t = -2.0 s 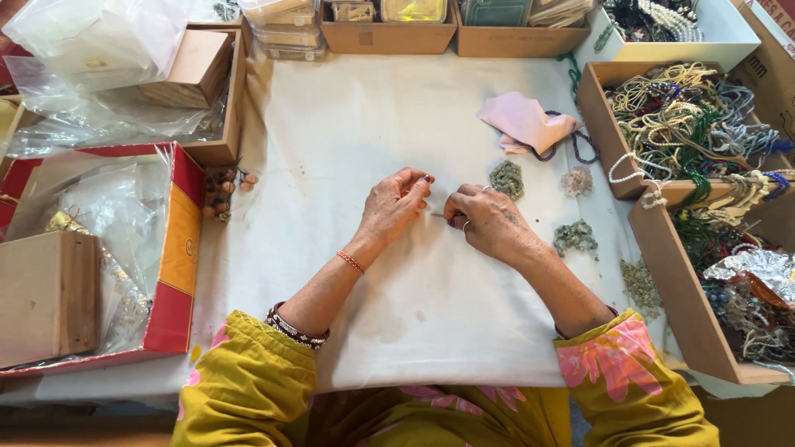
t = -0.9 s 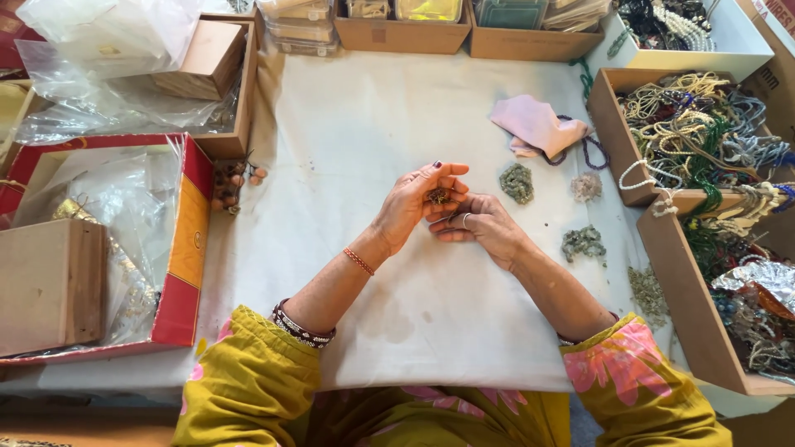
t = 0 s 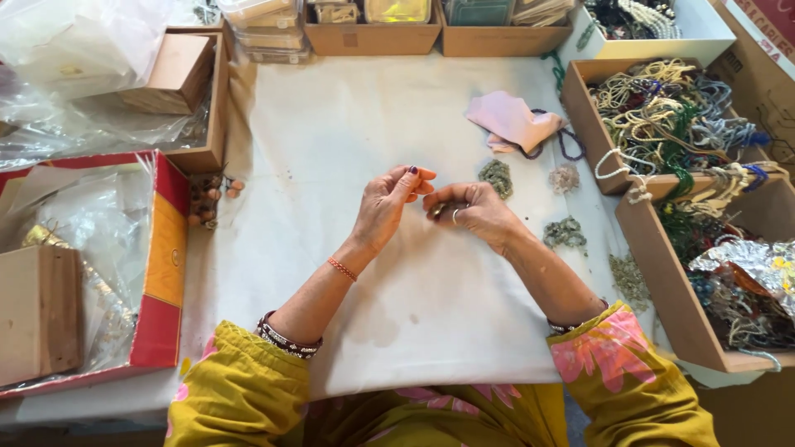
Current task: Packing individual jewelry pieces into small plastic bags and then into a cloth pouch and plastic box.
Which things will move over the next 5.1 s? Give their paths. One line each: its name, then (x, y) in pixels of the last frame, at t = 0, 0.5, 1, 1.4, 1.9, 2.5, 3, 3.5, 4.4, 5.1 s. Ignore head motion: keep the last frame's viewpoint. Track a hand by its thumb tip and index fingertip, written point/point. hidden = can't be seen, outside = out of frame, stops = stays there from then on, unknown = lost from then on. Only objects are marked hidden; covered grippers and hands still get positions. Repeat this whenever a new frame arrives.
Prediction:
left hand: (413, 171)/(431, 178) (416, 177)/(432, 185) (423, 186)/(435, 189) (418, 195)/(424, 190) (421, 198)/(427, 196) (424, 200)/(428, 198) (426, 201)/(431, 199) (427, 204)/(432, 197) (406, 192)/(416, 176) (405, 192)/(409, 173)
right hand: (450, 222)/(429, 207) (595, 124)/(592, 109) (533, 140)/(532, 135) (436, 213)/(436, 206) (586, 249)/(575, 240) (644, 315)/(631, 296) (644, 312)/(628, 288) (503, 325)/(491, 307) (412, 186)/(413, 205) (423, 179)/(420, 192)

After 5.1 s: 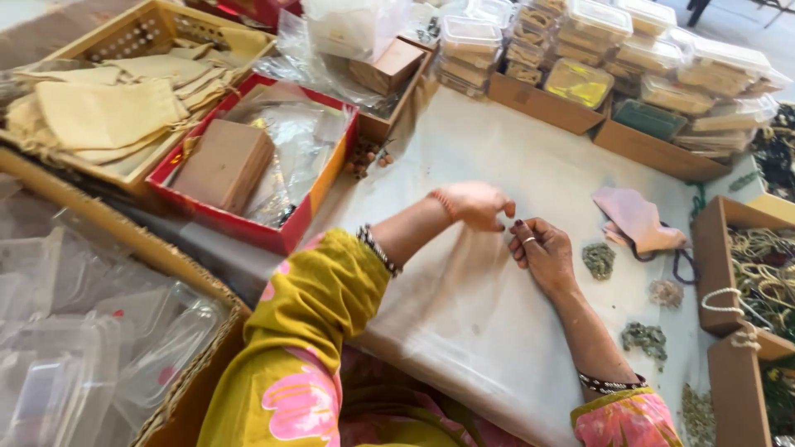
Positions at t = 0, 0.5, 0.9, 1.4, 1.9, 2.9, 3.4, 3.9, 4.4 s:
small clear plastic bag: hidden hidden hidden hidden hidden hidden (304, 134) (452, 239) (494, 191)
left hand: (499, 229)/(509, 216) (354, 140)/(361, 107) (298, 151)/(280, 139) (279, 149)/(278, 142) (307, 160)/(295, 154) (284, 147)/(280, 140) (313, 82)/(311, 87) (487, 229)/(478, 222) (510, 229)/(502, 225)
right hand: (519, 225)/(511, 235) (518, 224)/(511, 235) (494, 246)/(500, 246) (497, 244)/(500, 243) (497, 243)/(500, 242) (498, 243)/(501, 242) (499, 243)/(502, 242) (501, 239)/(505, 239) (526, 224)/(537, 207)

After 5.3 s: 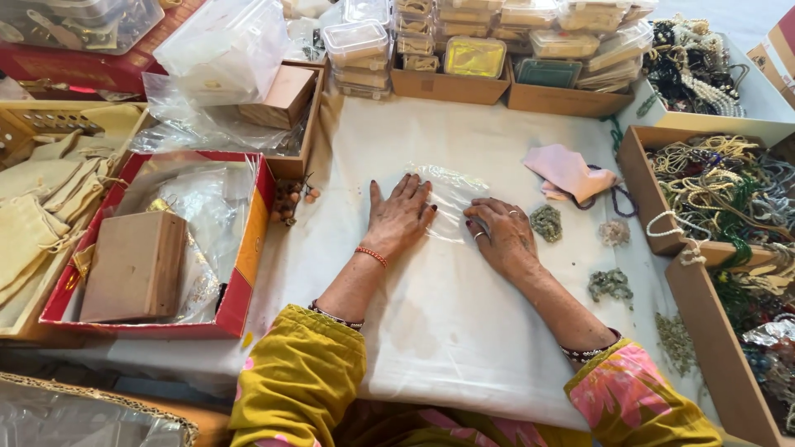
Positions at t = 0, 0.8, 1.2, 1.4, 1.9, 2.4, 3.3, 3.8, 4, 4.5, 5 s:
small clear plastic bag: (447, 202) (448, 191) (460, 183) (462, 182) (460, 184) (469, 195) (444, 195) (451, 202) (453, 201) (450, 206) (441, 198)
green stone chip necklace: (547, 223) (547, 223) (547, 223) (547, 223) (547, 223) (547, 223) (547, 223) (547, 223) (542, 223) (533, 221) (523, 219)
left hand: (430, 208)/(426, 183) (425, 203)/(414, 188) (439, 204)/(442, 201) (440, 209)/(444, 201) (438, 198)/(436, 199) (443, 213)/(439, 212) (451, 226)/(442, 216) (432, 217)/(439, 206) (460, 228)/(453, 215) (420, 205)/(425, 205) (462, 235)/(454, 232)
right hand: (473, 224)/(468, 214) (467, 229)/(464, 221) (479, 217)/(477, 207) (477, 217)/(475, 209) (480, 214)/(478, 208) (450, 239)/(455, 233) (466, 226)/(468, 222) (488, 219)/(491, 212) (525, 218)/(533, 204) (516, 213)/(508, 200) (523, 229)/(516, 210)

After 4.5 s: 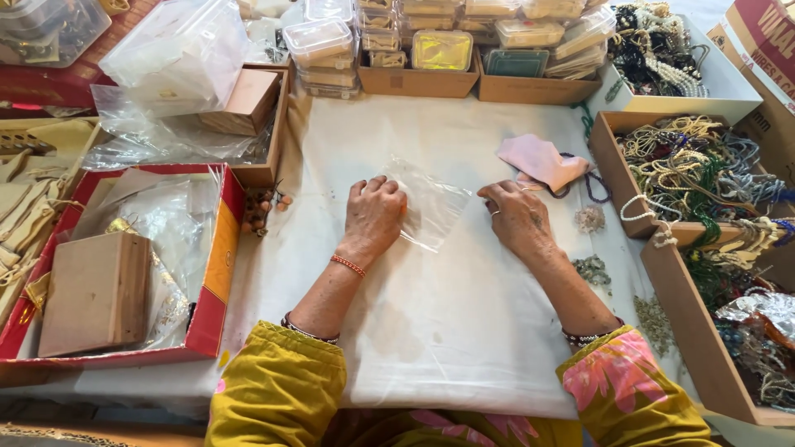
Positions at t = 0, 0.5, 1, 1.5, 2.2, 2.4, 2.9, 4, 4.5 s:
small clear plastic bag: (425, 204) (415, 196) (418, 194) (419, 192) (420, 194) (417, 194) (420, 187) (424, 207) (447, 193)
green stone chip necklace: (508, 214) (498, 213) (495, 210) (492, 206) (469, 208) (447, 212) (439, 207) (440, 204) (457, 217)
left hand: (395, 204)/(400, 204) (439, 232)/(430, 229) (438, 232)/(429, 231) (426, 213)/(426, 218) (437, 219)/(437, 221) (434, 213)/(435, 222) (441, 216)/(435, 201) (424, 183)/(421, 187) (387, 159)/(393, 167)
right hand: (491, 206)/(482, 194) (498, 222)/(491, 204) (499, 215)/(489, 203) (498, 210)/(490, 199) (469, 201)/(469, 185) (453, 218)/(453, 204) (462, 219)/(454, 205) (472, 209)/(478, 172) (487, 185)/(485, 186)

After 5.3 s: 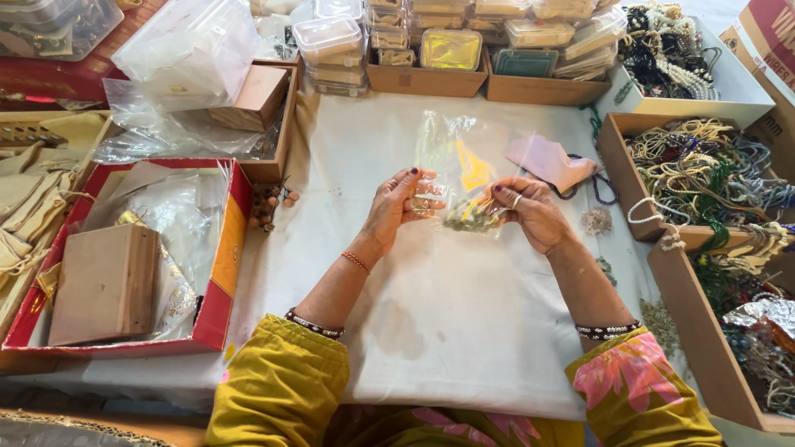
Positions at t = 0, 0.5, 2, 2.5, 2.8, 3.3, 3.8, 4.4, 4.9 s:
small clear plastic bag: (466, 171) (470, 176) (458, 198) (459, 215) (460, 215) (472, 205) (464, 200) (458, 176) (454, 194)
green stone chip necklace: (471, 219) (473, 218) (458, 238) (460, 227) (464, 228) (474, 214) (465, 213) (456, 201) (462, 198)
left hand: (416, 169)/(433, 177) (440, 197)/(453, 203) (441, 230)/(450, 204) (441, 216)/(448, 199) (445, 219)/(451, 214) (431, 224)/(439, 183) (454, 219)/(451, 201) (440, 196)/(434, 186) (421, 178)/(406, 165)
right hand: (493, 194)/(483, 196) (496, 181)/(483, 183) (482, 228)/(467, 206) (473, 221)/(466, 210) (474, 215)/(471, 212) (493, 201)/(490, 199) (487, 205)/(480, 201) (475, 206)/(470, 195) (487, 193)/(483, 190)

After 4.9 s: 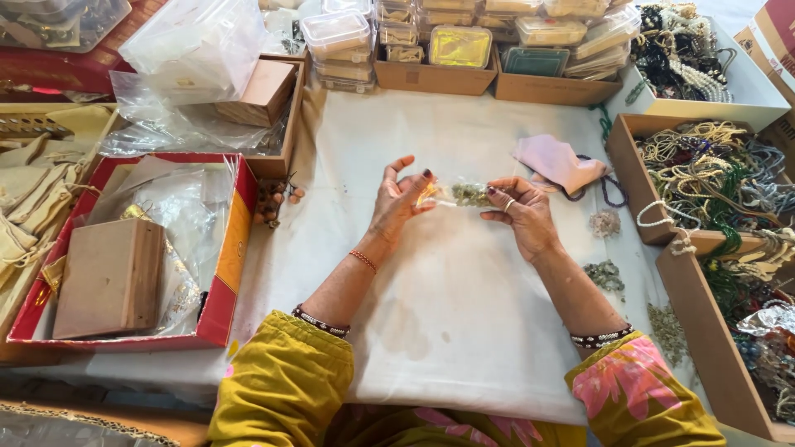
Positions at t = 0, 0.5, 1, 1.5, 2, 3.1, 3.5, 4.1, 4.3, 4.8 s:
small clear plastic bag: (462, 190) (463, 189) (462, 197) (465, 203) (462, 205) (463, 187) (461, 201) (465, 207) (464, 207) (452, 212)
green stone chip necklace: (470, 194) (463, 199) (465, 202) (469, 206) (474, 211) (468, 193) (461, 206) (468, 210) (471, 211) (462, 214)
left hand: (429, 173)/(414, 160) (433, 186)/(443, 186) (437, 190)/(441, 185) (427, 190)/(435, 193) (456, 222)/(462, 191) (431, 181)/(432, 183) (445, 197)/(439, 174) (440, 198)/(441, 192) (434, 197)/(437, 195) (421, 179)/(419, 167)
right hand: (495, 189)/(491, 186) (492, 190)/(483, 187) (491, 198)/(486, 186) (503, 197)/(500, 195) (496, 199)/(495, 199) (499, 183)/(498, 187) (490, 194)/(498, 199) (491, 200)/(491, 196) (495, 198)/(495, 196) (491, 213)/(489, 209)

